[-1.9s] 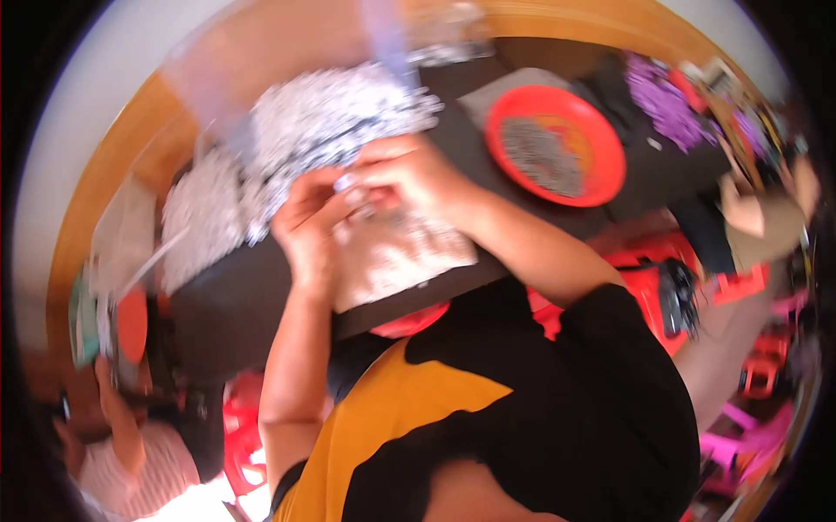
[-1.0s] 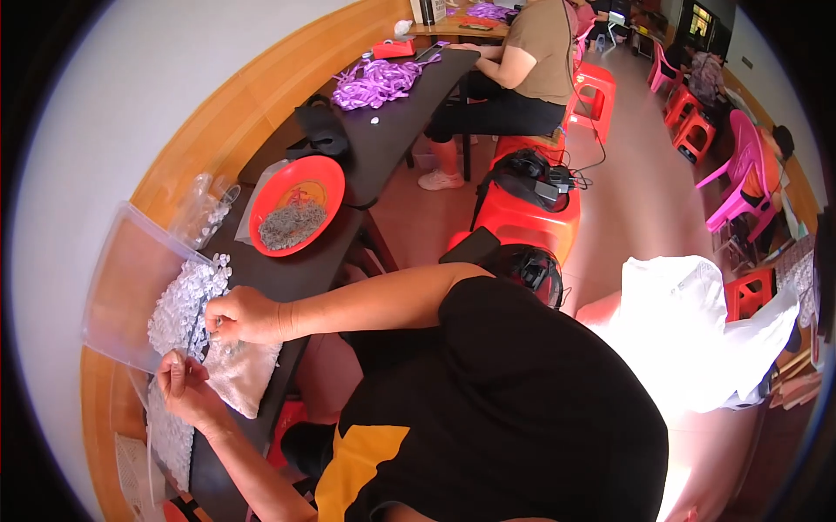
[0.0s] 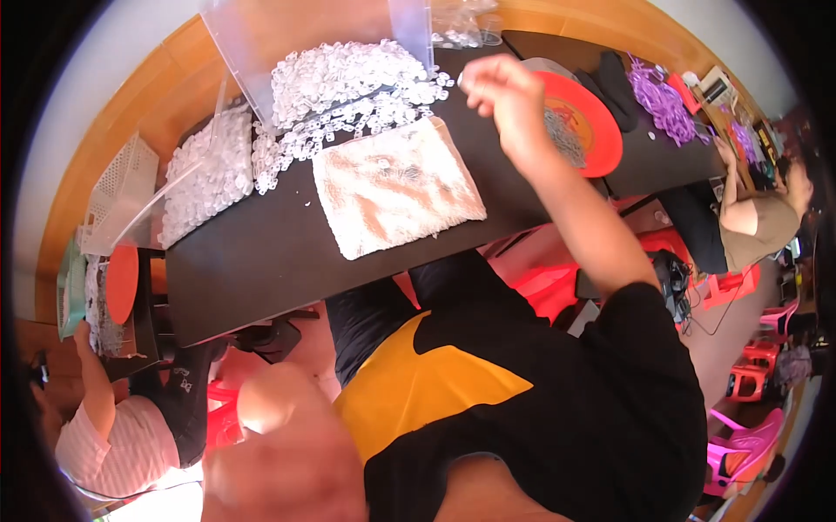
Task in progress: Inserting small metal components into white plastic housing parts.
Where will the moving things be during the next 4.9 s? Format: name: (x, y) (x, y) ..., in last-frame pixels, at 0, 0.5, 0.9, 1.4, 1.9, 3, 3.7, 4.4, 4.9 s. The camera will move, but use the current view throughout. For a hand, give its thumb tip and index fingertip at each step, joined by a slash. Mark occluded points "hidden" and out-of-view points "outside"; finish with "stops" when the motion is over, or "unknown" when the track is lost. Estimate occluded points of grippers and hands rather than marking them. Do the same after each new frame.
white plastic housing: hidden hidden hidden hidden hidden hidden (359, 115) (358, 150) (364, 160)
left hand: outside (411, 437)/(402, 398) (591, 493)/(609, 445) (408, 386)/(394, 366) (349, 262)/(344, 252) (339, 338)/(338, 336) (348, 120)/(357, 131) (351, 151)/(357, 147) (359, 160)/(363, 153)
right hand: (467, 82)/(470, 76) (460, 14)/(464, 16) (459, 97)/(457, 91) (475, 110)/(475, 102) (480, 110)/(481, 104) (391, 110)/(384, 104) (378, 109)/(369, 108) (424, 127)/(419, 129) (410, 128)/(404, 124)

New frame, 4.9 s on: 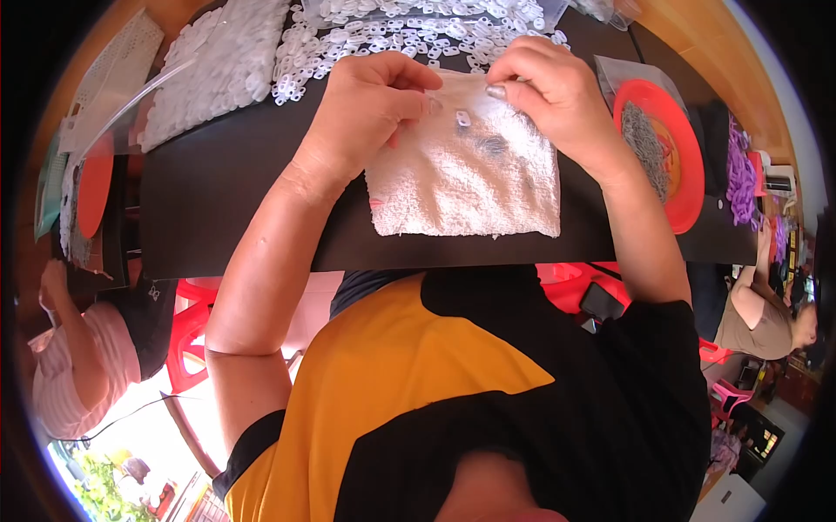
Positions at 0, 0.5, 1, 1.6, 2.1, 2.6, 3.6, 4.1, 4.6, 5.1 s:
white plastic housing: (434, 99) (440, 95) (438, 91) (431, 84) (434, 80) (444, 75) (443, 76) (443, 77) (441, 88) (446, 76)
left hand: (428, 97)/(434, 89) (436, 96)/(431, 97) (429, 96)/(427, 95) (430, 83)/(437, 74) (425, 82)/(434, 69) (439, 81)/(438, 62) (426, 87)/(424, 88) (432, 69)/(436, 81) (428, 79)/(437, 88) (424, 76)/(431, 85)
right hand: (509, 84)/(506, 76) (527, 68)/(519, 64) (483, 51)/(475, 52) (473, 49)/(467, 45) (480, 83)/(464, 74) (463, 74)/(457, 70) (471, 79)/(471, 78) (470, 73)/(468, 64) (462, 83)/(463, 77) (470, 73)/(467, 66)

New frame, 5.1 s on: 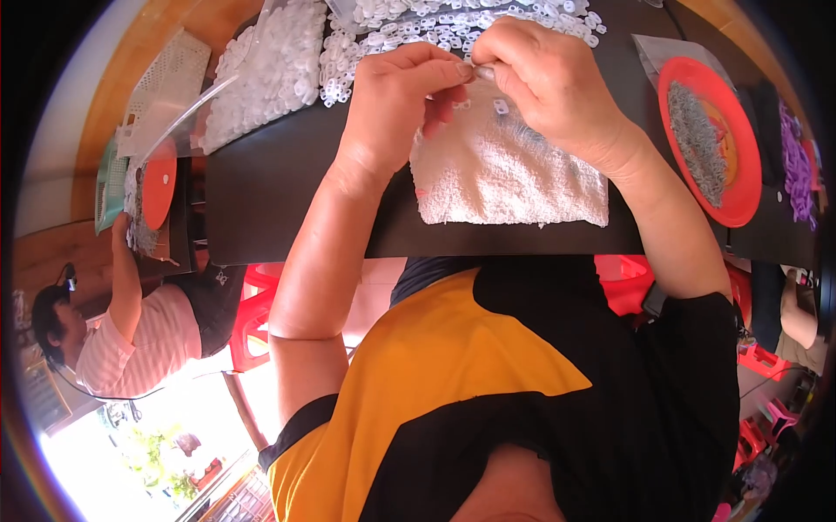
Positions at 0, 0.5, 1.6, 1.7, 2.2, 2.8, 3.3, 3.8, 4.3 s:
white plastic housing: (473, 68) (471, 96) (458, 63) (460, 62) (461, 62) (460, 71) (460, 72) (459, 76) (451, 66)
left hand: (453, 70)/(463, 78) (464, 92)/(459, 90) (457, 67)/(456, 65) (457, 66)/(457, 66) (456, 66)/(458, 67) (462, 75)/(463, 74) (462, 76)/(464, 79) (462, 78)/(461, 80) (449, 72)/(450, 72)
right hand: (493, 62)/(487, 56) (490, 67)/(488, 68) (491, 61)/(485, 55) (493, 59)/(485, 53) (495, 62)/(486, 57) (489, 70)/(479, 66) (495, 77)/(478, 69) (491, 78)/(472, 73) (490, 61)/(477, 54)

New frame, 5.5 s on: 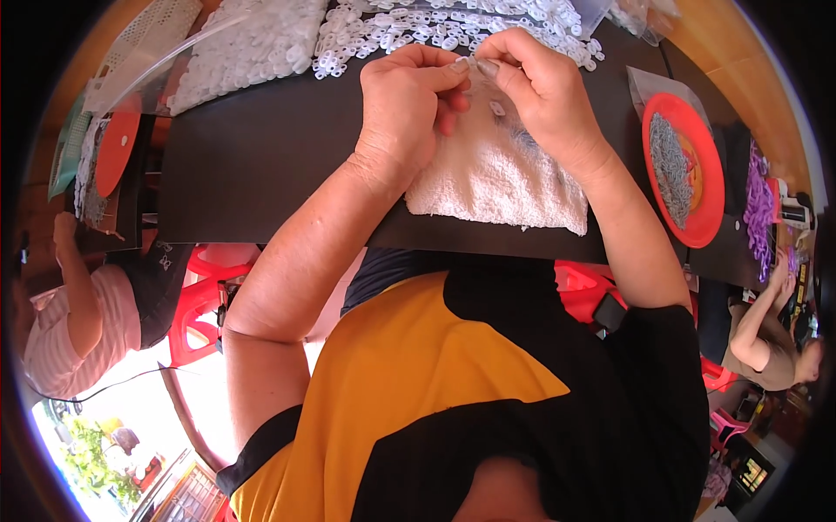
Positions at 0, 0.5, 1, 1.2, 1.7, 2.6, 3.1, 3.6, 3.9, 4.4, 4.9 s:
white plastic housing: (464, 61) (472, 68) (473, 65) (490, 75) (500, 87) (426, 20) (443, 15) (447, 30) (426, 22) (438, 29) (449, 30)
white plastic cap with holes: hidden hidden hidden hidden hidden (427, 93) (435, 72) (452, 122) (461, 150) (460, 166) hidden
left hand: (458, 64)/(461, 67) (470, 71)/(473, 76) (471, 68)/(470, 72) (486, 83)/(486, 85) (497, 95)/(495, 96) (407, 22)/(438, 26) (424, 16)/(451, 18) (431, 34)/(440, 34) (416, 25)/(422, 29) (419, 35)/(437, 39) (434, 33)/(445, 37)
right hand: (498, 68)/(489, 57) (496, 74)/(490, 66) (484, 48)/(480, 46) (422, 9)/(418, 5) (403, 21)/(392, 17) (454, 90)/(434, 80) (455, 81)/(440, 63) (473, 73)/(467, 73) (489, 69)/(483, 67) (481, 159)/(478, 155) (486, 151)/(479, 143)

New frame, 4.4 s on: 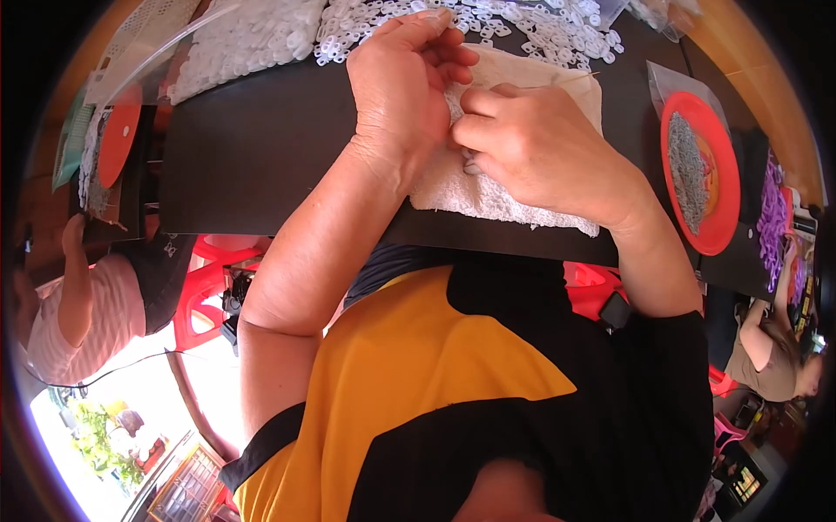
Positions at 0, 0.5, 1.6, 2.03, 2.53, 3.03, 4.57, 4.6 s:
white plastic housing: (447, 14) (459, 15) (502, 40) (504, 40) (523, 51) (518, 52) (538, 75) (537, 75)
white plastic cap with holes: (468, 159) hidden (526, 25) (508, 32) (528, 39) (524, 43) (539, 65) (537, 65)
left hand: (426, 20)/(446, 24) (443, 18)/(454, 22) (495, 39)/(487, 39) (495, 39)/(490, 39) (543, 70)/(527, 28) (530, 64)/(524, 30) (555, 93)/(540, 53) (553, 92)/(538, 55)
right hand: (491, 152)/(487, 148) (496, 144)/(489, 135) (552, 27)/(532, 20) (537, 32)/(519, 29) (559, 34)/(540, 35) (545, 36)/(532, 49) (555, 55)/(544, 82) (556, 56)/(543, 82)

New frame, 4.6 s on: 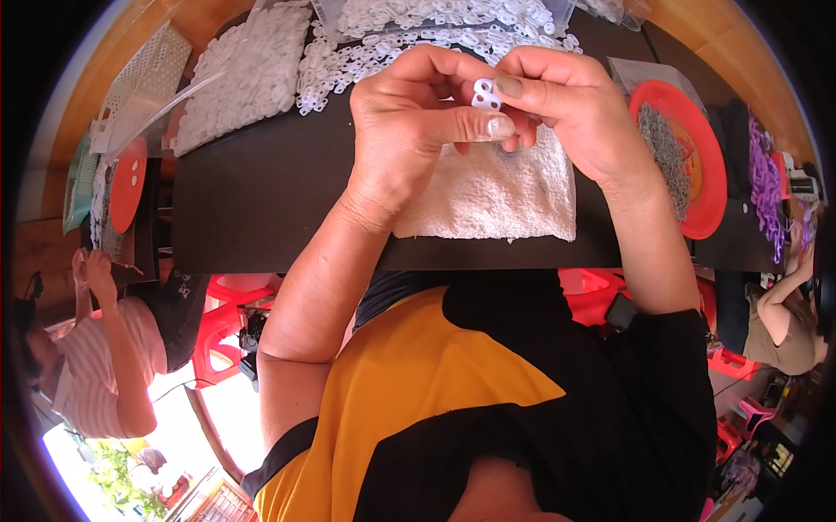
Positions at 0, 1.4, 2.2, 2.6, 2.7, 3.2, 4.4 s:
white plastic cap with holes: (485, 90) (491, 108) (480, 110) (496, 95) (497, 96) (500, 93) hidden
left hand: (503, 112)/(485, 80) (515, 133)/(494, 101) (507, 131)/(482, 99) (516, 123)/(499, 80) (516, 122)/(498, 82) (513, 119)/(496, 76) (158, 25)/(145, 17)
right hand: (499, 78)/(495, 105) (507, 95)/(497, 119) (505, 98)/(490, 119) (510, 85)/(503, 109) (511, 84)/(505, 110) (520, 73)/(513, 97) (503, 89)/(497, 83)

